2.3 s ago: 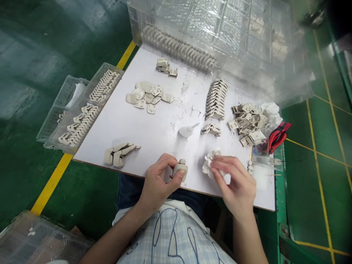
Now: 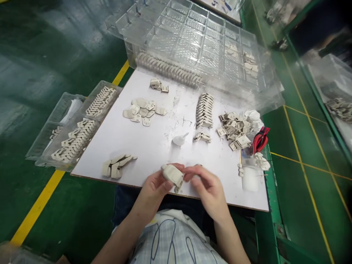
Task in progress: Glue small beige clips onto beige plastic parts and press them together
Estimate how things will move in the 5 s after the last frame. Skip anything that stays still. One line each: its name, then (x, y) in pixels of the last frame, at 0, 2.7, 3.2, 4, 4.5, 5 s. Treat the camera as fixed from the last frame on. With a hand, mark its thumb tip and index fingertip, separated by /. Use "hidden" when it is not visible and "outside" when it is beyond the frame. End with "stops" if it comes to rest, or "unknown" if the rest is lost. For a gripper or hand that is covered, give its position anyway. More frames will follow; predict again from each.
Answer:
angled beige plastic part: (173, 175) hidden hidden (157, 173) (167, 166) (166, 163)
small beige clip: hidden hidden hidden (169, 161) (178, 156) (176, 154)
white glue squeeze bottle: (179, 140) (179, 140) (179, 140) (200, 144) (230, 146) (218, 145)

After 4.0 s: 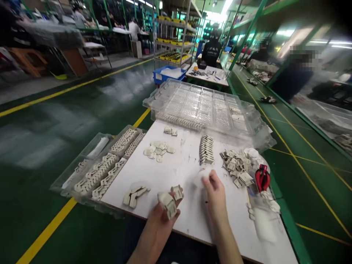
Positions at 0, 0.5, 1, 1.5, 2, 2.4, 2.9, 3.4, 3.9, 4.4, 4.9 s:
angled beige plastic part: (167, 204) (175, 196) (175, 193) (174, 195) (174, 193) (174, 194) (175, 194) (173, 197) (172, 210) (177, 207) (184, 203)
small beige clip: (177, 193) (184, 188) (183, 186) (183, 187) (183, 186) (183, 187) (184, 187) (184, 189) (185, 199) (189, 198) (194, 196)
white glue squeeze bottle: (202, 178) (222, 180) (211, 178) (208, 179) (207, 178) (208, 179) (210, 178) (198, 165) (184, 173) stops
thin metal needle tool: hidden hidden hidden hidden hidden hidden (225, 193) (245, 197) (263, 201) (277, 204) (272, 204)
left hand: (162, 200)/(167, 192) (169, 192)/(180, 192) (170, 190)/(182, 191) (170, 190)/(182, 192) (168, 190)/(181, 191) (169, 190)/(182, 191) (170, 189)/(181, 192) (166, 193)/(178, 195) (163, 204)/(169, 199) unknown
right hand: (201, 175)/(200, 177) (223, 167)/(222, 179) (206, 168)/(214, 188) (202, 169)/(210, 187) (201, 168)/(209, 187) (203, 169)/(211, 187) (205, 168)/(213, 186) (193, 168)/(194, 168) (243, 180)/(250, 178) (276, 192)/(277, 199) (301, 211)/(295, 221)

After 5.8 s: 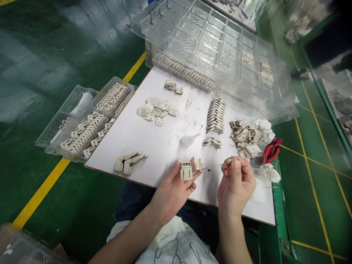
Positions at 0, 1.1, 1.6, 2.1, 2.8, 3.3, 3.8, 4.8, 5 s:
angled beige plastic part: (186, 171) (200, 194) (186, 172) (188, 172) (201, 170) (202, 171) (199, 174) (190, 181) (185, 185)
small beige clip: (197, 165) (211, 184) (211, 177) (195, 180) (197, 184) (197, 183) (195, 187) (185, 193) hidden
thin metal needle tool: (216, 166) hidden (271, 188) stops
left hand: (179, 158)/(189, 161) (194, 192)/(209, 196) (187, 172)/(191, 166) (189, 173)/(191, 165) (196, 183)/(200, 181) (194, 183)/(199, 180) (191, 186)/(199, 185) (180, 186)/(188, 189) (173, 195)/(183, 191)
right hand: (235, 160)/(229, 164) (229, 180)/(213, 182) (211, 185)/(211, 168) (194, 185)/(199, 169) (196, 184)/(197, 171) (202, 182)/(199, 176) (198, 184)/(196, 177) (188, 191)/(187, 173) (188, 178)/(185, 175)

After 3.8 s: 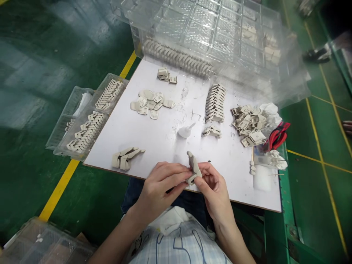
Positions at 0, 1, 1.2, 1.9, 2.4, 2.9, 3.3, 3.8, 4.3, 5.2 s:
angled beige plastic part: (194, 166) (186, 173) (181, 177) (132, 163) stops
small beige clip: (191, 180) (181, 186) hidden hidden hidden hidden hidden hidden hidden hidden
white glue squeeze bottle: (185, 132) (185, 132) (185, 132) (185, 132) (185, 132) (185, 132) (185, 132) (212, 138) (225, 152) (216, 153)
angled beige plastic part: (216, 132) (216, 132) (216, 132) (216, 132) (217, 134) (222, 154) (174, 178) (174, 168) (179, 168) (179, 169)
left hand: (187, 179)/(195, 177) (176, 179)/(184, 182) (168, 188)/(178, 184) (134, 163)/(117, 147) (116, 172)/(80, 155) (158, 191)/(169, 183) (163, 166)/(178, 166) (164, 162)/(178, 158) (170, 163)/(188, 162) (171, 163)/(188, 164)
right hand: (194, 176)/(192, 169) (183, 184)/(183, 166) (184, 170)/(182, 168) (147, 160)/(146, 156) (215, 135)/(214, 134) (218, 157)/(219, 153) (190, 178)/(177, 173) (206, 136)/(208, 132) (211, 136)/(216, 154) (206, 137)/(214, 162)

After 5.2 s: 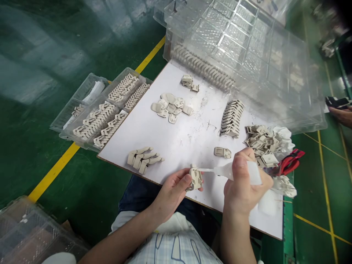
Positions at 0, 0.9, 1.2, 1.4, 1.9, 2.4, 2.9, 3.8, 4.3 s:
white glue squeeze bottle: (242, 172) (246, 176) (242, 176) (246, 177) (245, 182) (248, 180) (210, 140) (198, 147) (198, 147)
small beige clip: hidden hidden hidden hidden hidden hidden hidden (269, 147) (225, 173)
right hand: (236, 155)/(237, 180) (241, 159)/(243, 186) (236, 159)/(239, 187) (240, 160)/(244, 186) (239, 165)/(244, 193) (244, 165)/(245, 189) (205, 145)/(206, 149) (269, 145)/(269, 146) (233, 173)/(235, 178)

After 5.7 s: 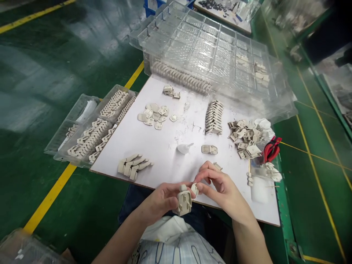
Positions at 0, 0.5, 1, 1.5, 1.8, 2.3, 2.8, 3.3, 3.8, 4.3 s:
thin metal needle tool: hidden hidden (272, 175) (215, 169) (216, 173) (307, 184) (291, 185) (273, 185) stops
angled beige plastic part: (184, 201) (185, 182) (184, 180) (184, 179) (184, 179) (181, 180) (188, 188) (192, 201) (195, 182) (195, 182)
small flat beige plate: (195, 189) (198, 176) (197, 176) (196, 176) (196, 175) (194, 175) (200, 179) (204, 186) (205, 186) (200, 186)
left hand: (176, 197)/(194, 203) (178, 171)/(191, 174) (177, 170)/(191, 174) (176, 170)/(190, 173) (177, 170)/(191, 173) (174, 169)/(188, 172) (179, 178)/(196, 182) (186, 197)/(203, 199) (196, 186)/(198, 176) (199, 186)/(196, 182)
right hand: (195, 183)/(194, 187) (288, 169)/(293, 171) (294, 171)/(281, 179) (237, 160)/(231, 171) (235, 163)/(230, 173) (350, 196)/(336, 201) (280, 176)/(279, 175) (213, 186)/(197, 184) (202, 193)/(204, 177) (198, 193)/(199, 179)

